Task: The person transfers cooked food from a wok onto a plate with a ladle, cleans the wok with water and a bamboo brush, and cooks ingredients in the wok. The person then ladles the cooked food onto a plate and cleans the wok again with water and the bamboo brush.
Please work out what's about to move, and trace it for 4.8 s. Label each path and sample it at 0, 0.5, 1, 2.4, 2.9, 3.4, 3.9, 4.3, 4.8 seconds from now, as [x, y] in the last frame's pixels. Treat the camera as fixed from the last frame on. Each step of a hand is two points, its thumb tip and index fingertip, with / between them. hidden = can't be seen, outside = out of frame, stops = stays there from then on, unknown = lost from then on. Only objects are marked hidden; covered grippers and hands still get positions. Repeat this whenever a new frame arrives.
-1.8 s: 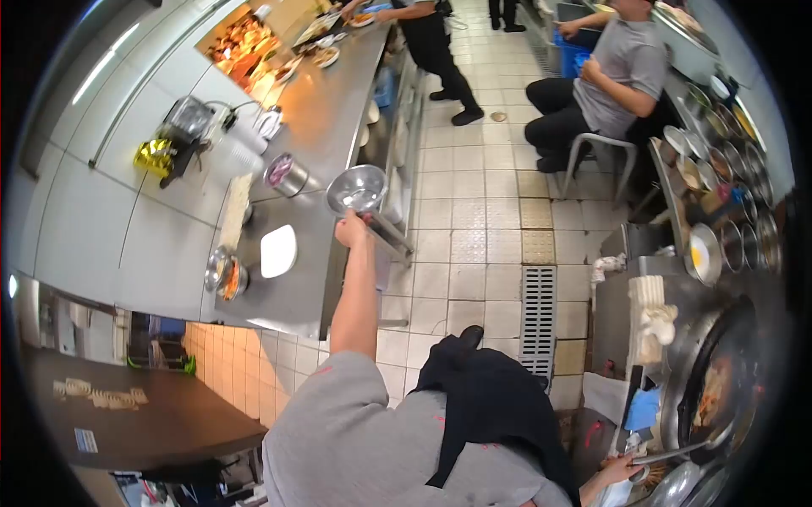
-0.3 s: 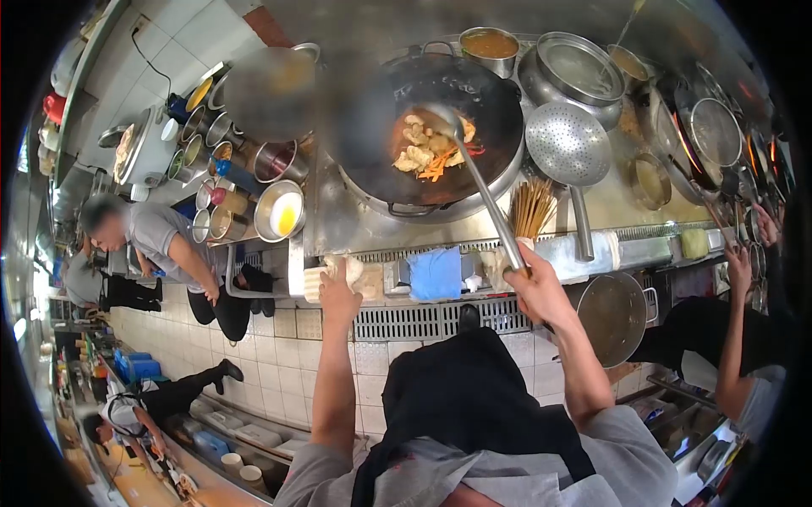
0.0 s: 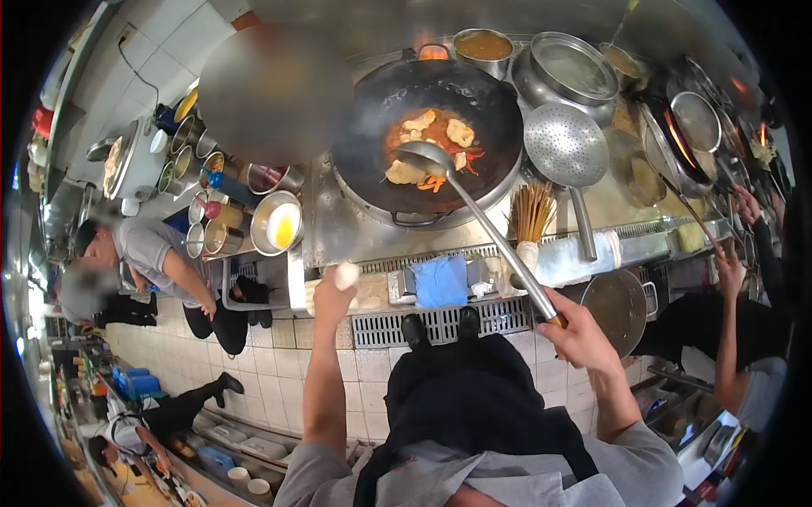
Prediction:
black wok: [428, 137] [425, 136] [426, 160] [430, 151] [427, 136] [429, 160] [430, 152] [431, 161] [432, 166]
long steel ladle: [485, 226] [485, 194] [481, 263] [475, 215] [505, 235] [475, 213] [485, 251] [466, 231] [463, 195]
crumpled white cloth: [345, 275] [402, 233] [411, 248] [416, 250] [404, 217] [413, 266] [410, 242] [404, 265] [411, 280]
left hand: [352, 290]/[338, 265] [387, 215]/[411, 221] [414, 235]/[415, 234] [415, 246]/[417, 241] [406, 208]/[407, 208] [415, 263]/[420, 256] [405, 227]/[411, 229] [406, 260]/[410, 256] [413, 277]/[418, 274]
right hand: [544, 327]/[539, 290] [501, 287]/[508, 254] [536, 370]/[542, 324] [520, 300]/[523, 262] [538, 345]/[549, 300] [521, 303]/[524, 261] [538, 341]/[536, 304] [522, 336]/[524, 291] [512, 295]/[519, 255]

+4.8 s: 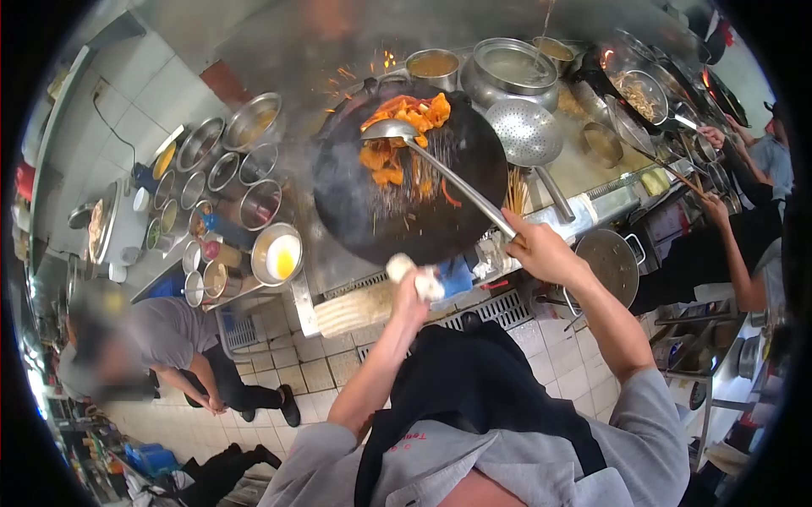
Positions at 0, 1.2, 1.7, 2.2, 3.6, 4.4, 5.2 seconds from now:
black wok: [410, 175] [402, 150] [394, 163] [402, 175] [402, 167] [402, 161] [415, 174]
long steel ladle: [450, 175] [482, 202] [464, 201] [478, 220] [466, 205] [455, 188] [480, 202]
crumpled white cloth: [416, 276] [393, 221] [406, 245] [407, 249] [405, 240] [406, 252] [378, 260]
left hand: [419, 270]/[422, 266] [390, 208]/[397, 208] [407, 234]/[409, 233] [402, 233]/[407, 234] [401, 229]/[406, 228] [404, 241]/[405, 240] [385, 255]/[385, 250]
right hand: [513, 248]/[508, 214] [520, 278]/[517, 248] [525, 269]/[518, 234] [553, 285]/[541, 249] [529, 269]/[518, 239] [517, 251]/[511, 220] [511, 238]/[507, 241]

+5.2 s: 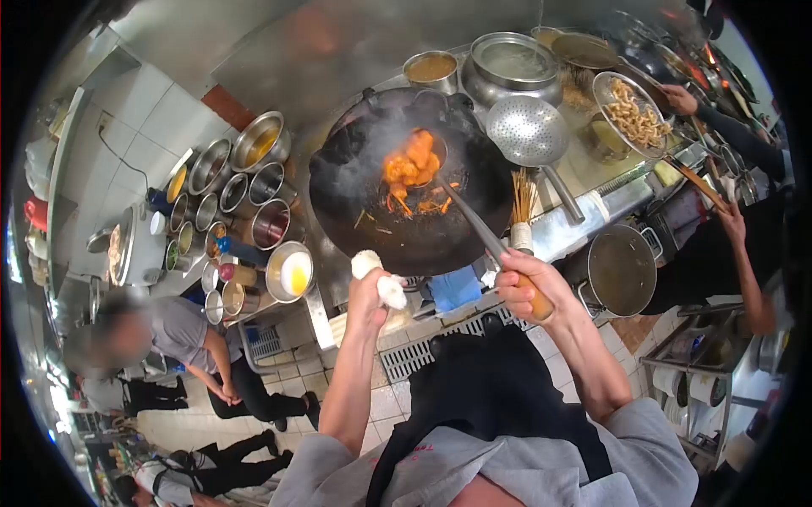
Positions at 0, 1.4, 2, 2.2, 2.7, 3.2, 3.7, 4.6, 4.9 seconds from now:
black wok: [411, 190] [485, 379] [458, 503] outside outside [377, 485] [352, 501] outside outside
long steel ladle: [472, 219] outside outside outside outside outside outside outside outside
crumpled white cloth: [379, 279] [358, 392] [340, 410] [331, 421] [294, 436] [276, 399] [264, 419] [275, 476] [282, 472]
left hand: [386, 274]/[386, 268] [367, 392]/[376, 389] [351, 414]/[355, 421] [342, 428]/[346, 434] [303, 447]/[315, 449] [282, 409]/[296, 409] [268, 427]/[277, 427] [278, 488]/[293, 484] [288, 485]/[296, 481]
right hand: [506, 255]/[503, 258] outside outside outside outside outside outside outside outside

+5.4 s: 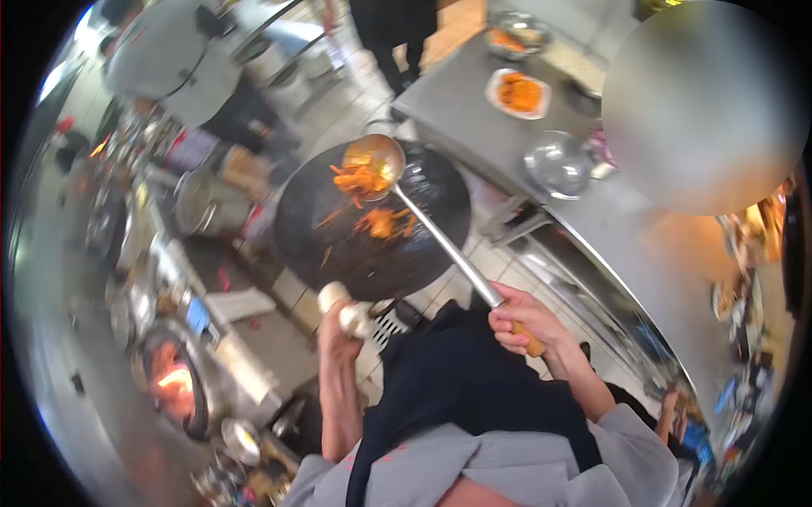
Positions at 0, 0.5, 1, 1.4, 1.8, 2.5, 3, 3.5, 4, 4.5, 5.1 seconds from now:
black wok: [374, 222] [380, 210] [389, 216] [390, 215] [389, 212] [382, 210] [370, 206] [373, 225] [371, 223] [375, 224] [355, 209]
long steel ladle: [440, 237] [564, 144] [566, 145] [574, 142] [584, 141] [562, 136] [476, 215] [403, 260] [425, 219] [409, 255] [411, 251]
crumpled white cloth: [345, 309] [345, 307] [353, 312] [353, 311] [355, 308] [353, 304] [358, 295] [362, 302] [363, 312] [351, 300] [356, 286]
left hand: [347, 299]/[349, 296] [350, 299]/[352, 295] [358, 304]/[359, 298] [357, 303]/[359, 299] [359, 300]/[361, 295] [358, 294]/[359, 291] [363, 286]/[361, 283] [365, 293]/[360, 290] [371, 307]/[361, 296] [355, 290]/[353, 289] [361, 279]/[343, 273]
right hand: [496, 313]/[478, 283] [565, 218]/[573, 187] [571, 227]/[582, 197] [579, 225]/[590, 196] [585, 223]/[595, 192] [573, 236]/[584, 201] [518, 293]/[515, 256] [481, 303]/[454, 293] [468, 285]/[459, 254] [492, 293]/[463, 285] [505, 298]/[474, 287]

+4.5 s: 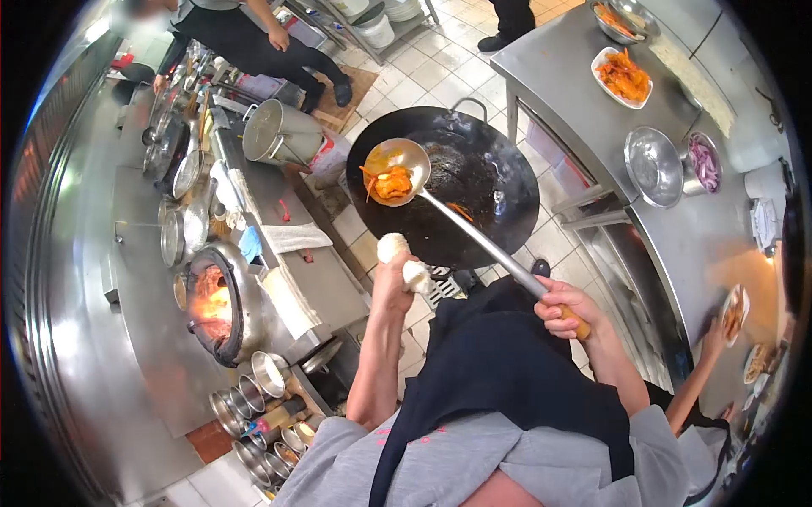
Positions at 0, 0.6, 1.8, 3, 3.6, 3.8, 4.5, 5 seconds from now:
black wok: [444, 188] [425, 170] [432, 178] [360, 191] [269, 262] [240, 288] [225, 307] [213, 303]
long steel ladle: [472, 232] [475, 230] [682, 150] [685, 140] [670, 117] [568, 103] [204, 180] [152, 259]
crumpled white cloth: [405, 262] [412, 250] [396, 268] [357, 291] [290, 367] [267, 366] [238, 327] [230, 292]
left hand: [410, 254]/[408, 251] [418, 244]/[401, 234] [401, 260]/[403, 260] [356, 274]/[355, 275] [275, 348]/[288, 338] [254, 354]/[257, 347] [225, 327]/[225, 324] [219, 291]/[220, 289]
right hand: [547, 296]/[521, 276] [558, 308]/[531, 284] [692, 241]/[699, 205] [691, 242]/[698, 207] [696, 214]/[687, 181] [635, 191]/[609, 172] [233, 175]/[234, 175] [172, 245]/[164, 245]

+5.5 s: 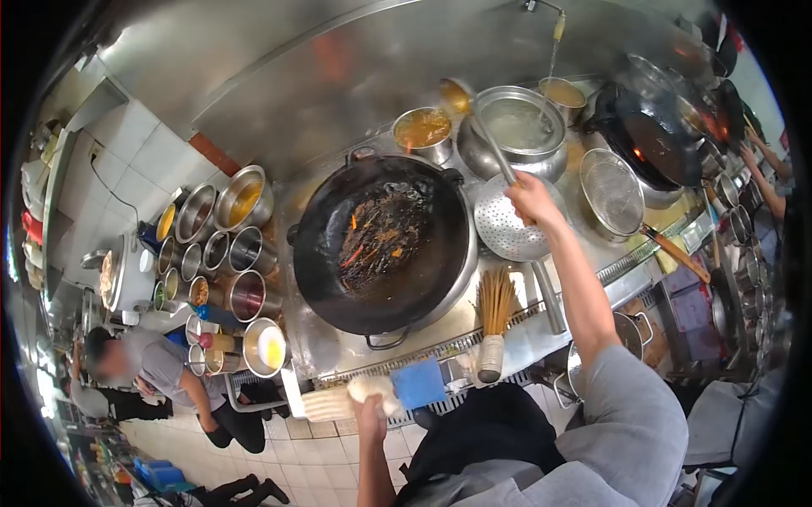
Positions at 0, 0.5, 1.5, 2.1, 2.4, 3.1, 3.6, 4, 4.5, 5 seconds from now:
long steel ladle: [492, 146] [547, 194] [428, 301] stops
crumpled white cloth: [373, 392] [419, 374] [420, 389] stops
steel canister of chopped red onion: outside outside outside outside outside outside outside [158, 430] [165, 308] [196, 301]
left hand: [377, 393]/[369, 378] [433, 391]/[413, 366] outside outside outside outside outside [174, 439]/[175, 439] [176, 316]/[176, 312] [203, 312]/[202, 307]
right hand: [508, 191]/[509, 188] [579, 240]/[572, 235] [454, 378]/[463, 359] [431, 460]/[422, 441] [440, 464]/[436, 448] [373, 462]/[379, 453] [372, 472]/[377, 458] [432, 464]/[440, 463] [413, 502]/[415, 500] [365, 501]/[366, 506]

